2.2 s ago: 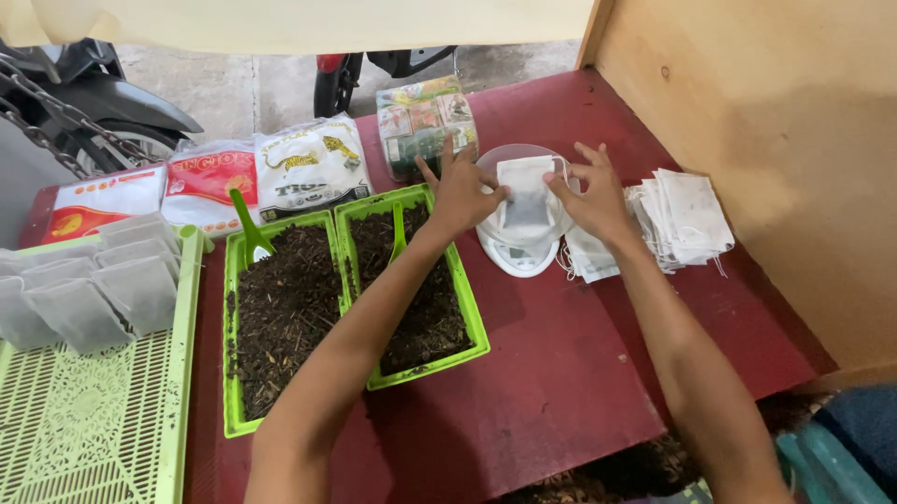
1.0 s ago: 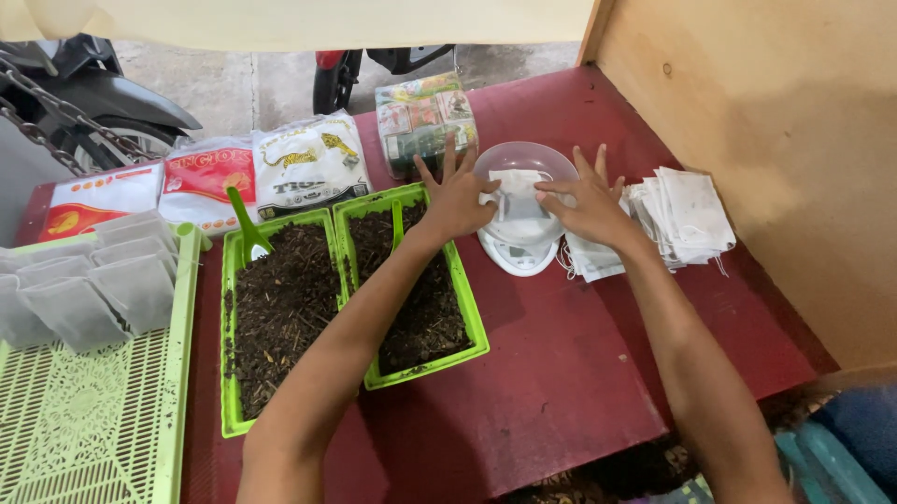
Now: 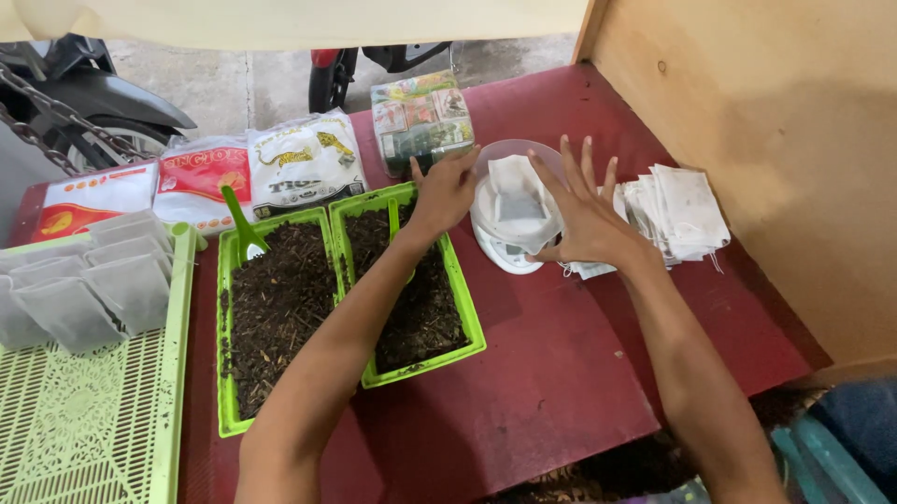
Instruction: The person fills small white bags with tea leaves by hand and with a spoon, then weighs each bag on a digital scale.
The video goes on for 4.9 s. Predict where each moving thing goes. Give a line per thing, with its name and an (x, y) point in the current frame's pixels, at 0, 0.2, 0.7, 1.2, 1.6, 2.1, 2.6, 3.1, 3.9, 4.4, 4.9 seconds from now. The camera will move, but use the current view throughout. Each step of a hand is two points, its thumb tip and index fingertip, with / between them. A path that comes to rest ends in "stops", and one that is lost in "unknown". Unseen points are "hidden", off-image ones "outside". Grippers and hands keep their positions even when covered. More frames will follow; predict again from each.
left hand: (473, 171)/(482, 145) (469, 173)/(480, 148) (470, 171)/(480, 148) (491, 182)/(488, 181) (493, 179)/(493, 184) (495, 184)/(496, 186) (501, 185)/(500, 181) (504, 187)/(505, 179) (519, 202)/(511, 183) (502, 188)/(497, 179) (514, 196)/(502, 180)
right hand: (531, 265)/(530, 151) (528, 268)/(529, 153) (528, 266)/(524, 166) (589, 219)/(570, 178) (562, 178)/(564, 174) (545, 187)/(549, 187) (545, 190)/(545, 186) (554, 191)/(560, 180) (525, 204)/(532, 184) (551, 190)/(550, 192) (538, 196)/(546, 190)

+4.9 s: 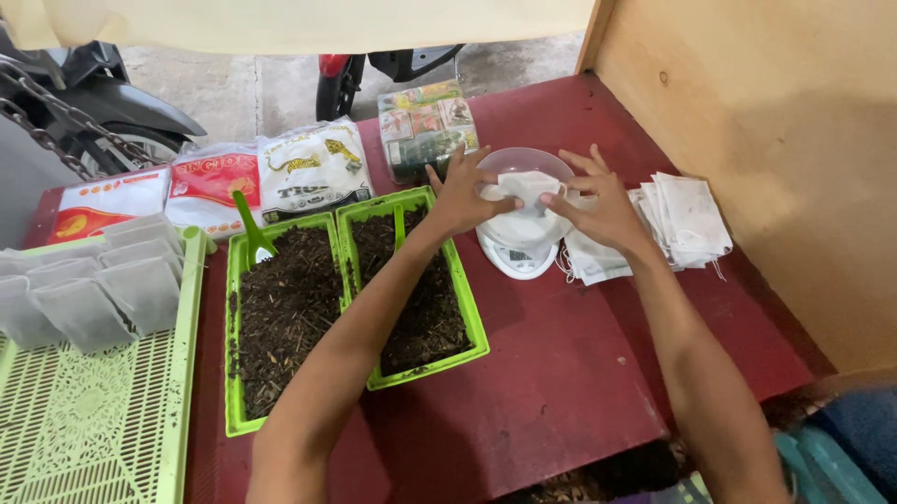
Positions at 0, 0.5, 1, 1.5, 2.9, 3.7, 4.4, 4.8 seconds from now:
white drawstring tea bag, filled: (524, 199) (518, 196) (366, 244) (227, 266) (123, 312) (111, 313) stops
left hand: (518, 203)/(507, 187) (517, 195)/(513, 184) (392, 245)/(390, 202) (255, 284)/(226, 207) (160, 329)/(123, 325) (169, 330)/(162, 339) (157, 332)/(147, 338) (157, 330)/(129, 326)
right hand: (542, 203)/(550, 197) (535, 191)/(532, 176) (387, 220)/(411, 242) (268, 221)/(272, 223) (165, 281)/(160, 277) (164, 274)/(158, 269) (173, 272)/(166, 265) (161, 276)/(158, 269)

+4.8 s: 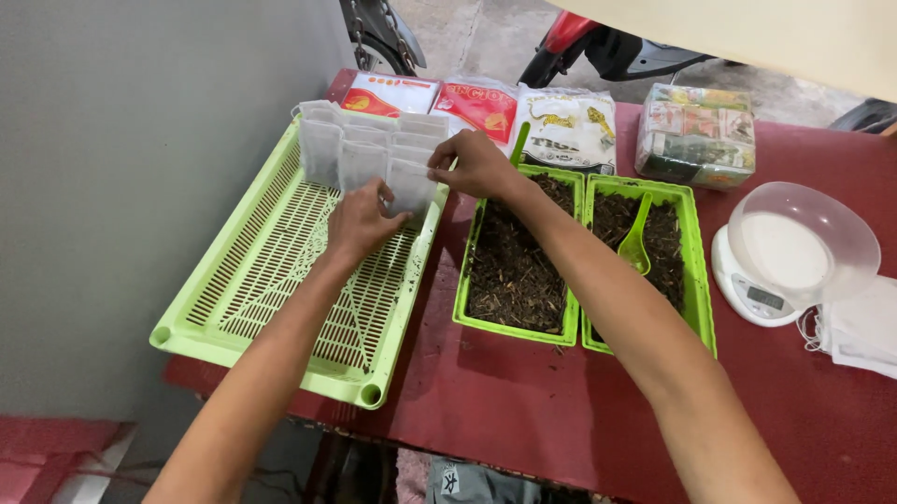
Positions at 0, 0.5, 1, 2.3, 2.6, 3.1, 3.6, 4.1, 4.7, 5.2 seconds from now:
white drawstring tea bag, filled: (409, 188) (434, 188) stops
white drawstring tea bag: (862, 321) (862, 321) (862, 321) (862, 321) (872, 273) (883, 268) outside outside (798, 224) (759, 183)
left hand: (408, 217)/(389, 204) (411, 188)/(384, 219) (505, 202)/(526, 218) (845, 272)/(842, 276) (827, 289)/(827, 276) (834, 284)/(837, 276) (856, 248)/(858, 258) (881, 247)/(883, 242) (757, 206)/(751, 202) (725, 178)/(721, 154)
right hand: (430, 175)/(427, 169) (453, 174)/(464, 174) (632, 229)/(606, 197) (877, 278)/(862, 277) (860, 302)/(856, 287) (877, 295)/(873, 291) outside outside (809, 227)/(810, 184) (747, 179)/(749, 173)

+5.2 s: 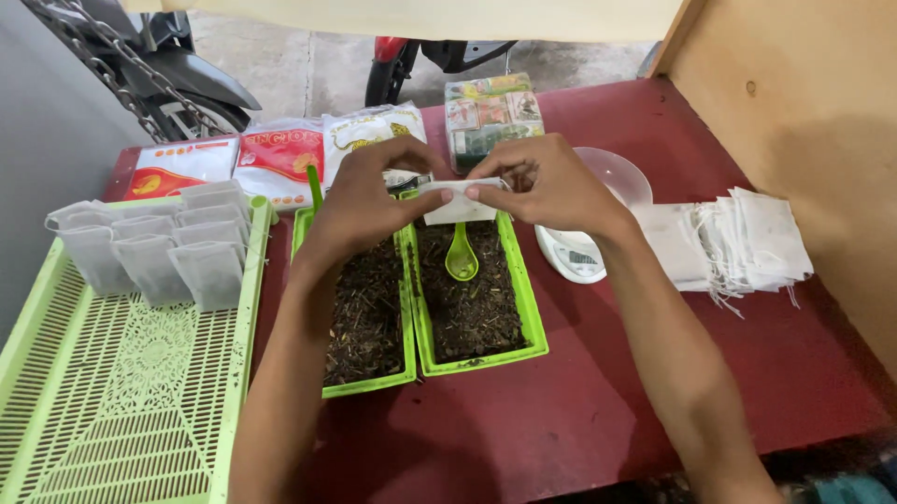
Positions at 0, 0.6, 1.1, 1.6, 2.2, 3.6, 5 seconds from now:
white drawstring tea bag: (461, 202) (446, 171) (424, 184) (434, 188) (442, 189) (443, 193) (439, 208)
left hand: (450, 196)/(445, 171) (431, 171)/(422, 152) (415, 172)/(416, 160) (417, 175)/(422, 166) (413, 182)/(415, 170) (411, 181)/(418, 178) (420, 181)/(428, 171)
right hand: (470, 192)/(470, 185) (443, 164)/(456, 153) (449, 190)/(437, 154) (452, 181)/(450, 163) (463, 172)/(463, 133) (469, 167)/(467, 167) (445, 203)/(430, 175)

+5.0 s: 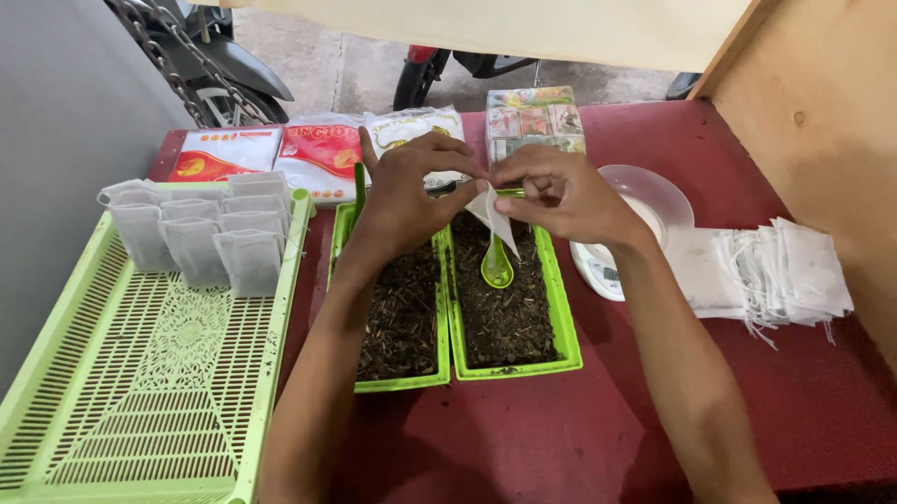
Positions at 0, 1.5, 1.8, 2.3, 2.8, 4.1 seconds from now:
white drawstring tea bag: (492, 213) (465, 186) (470, 189) (472, 190) (475, 191) (469, 199)
green plastic soup spoon: (496, 258) (496, 258) (495, 253) (497, 252) (512, 197) (506, 283)
left hand: (476, 185)/(486, 176) (446, 172)/(454, 157) (452, 174)/(460, 158) (456, 173)/(462, 158) (459, 173)/(469, 160) (455, 187)/(462, 174)
right hand: (497, 208)/(485, 179) (510, 198)/(510, 189) (487, 238)/(502, 232) (477, 232)/(495, 209) (516, 191)/(518, 177) (487, 266)/(512, 280)

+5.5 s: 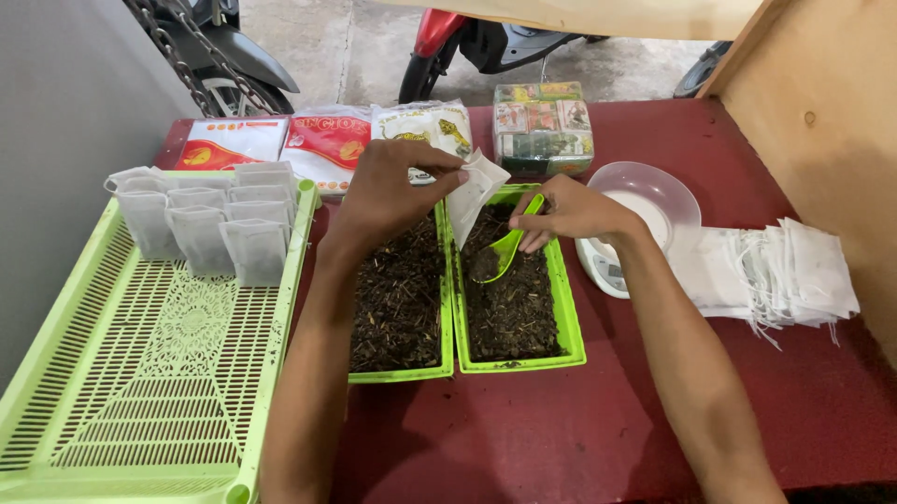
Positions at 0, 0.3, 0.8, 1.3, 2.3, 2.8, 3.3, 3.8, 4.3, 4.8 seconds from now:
white drawstring tea bag: (472, 193) (469, 194) (468, 195) (465, 199) (498, 213) (514, 207) (512, 212) (487, 196) (432, 163) (452, 172)
green plastic soup spoon: (507, 244) (520, 219) (535, 197) (563, 169) (555, 172) (542, 183) (540, 192) (583, 137) (554, 236) (544, 307)
left hand: (459, 177)/(464, 163) (456, 174)/(462, 162) (457, 176)/(461, 164) (460, 183)/(464, 170) (504, 201)/(509, 194) (514, 201)/(516, 197) (509, 201)/(508, 198) (471, 180)/(474, 176) (418, 148)/(420, 144) (442, 157)/(441, 149)
right hand: (512, 226)/(512, 232) (534, 194)/(531, 200) (551, 171)/(548, 180) (579, 141)/(576, 156) (562, 154)/(557, 168) (531, 180)/(535, 175) (528, 195)/(535, 191) (601, 112)/(603, 135) (544, 194)/(569, 213) (531, 294)/(551, 292)

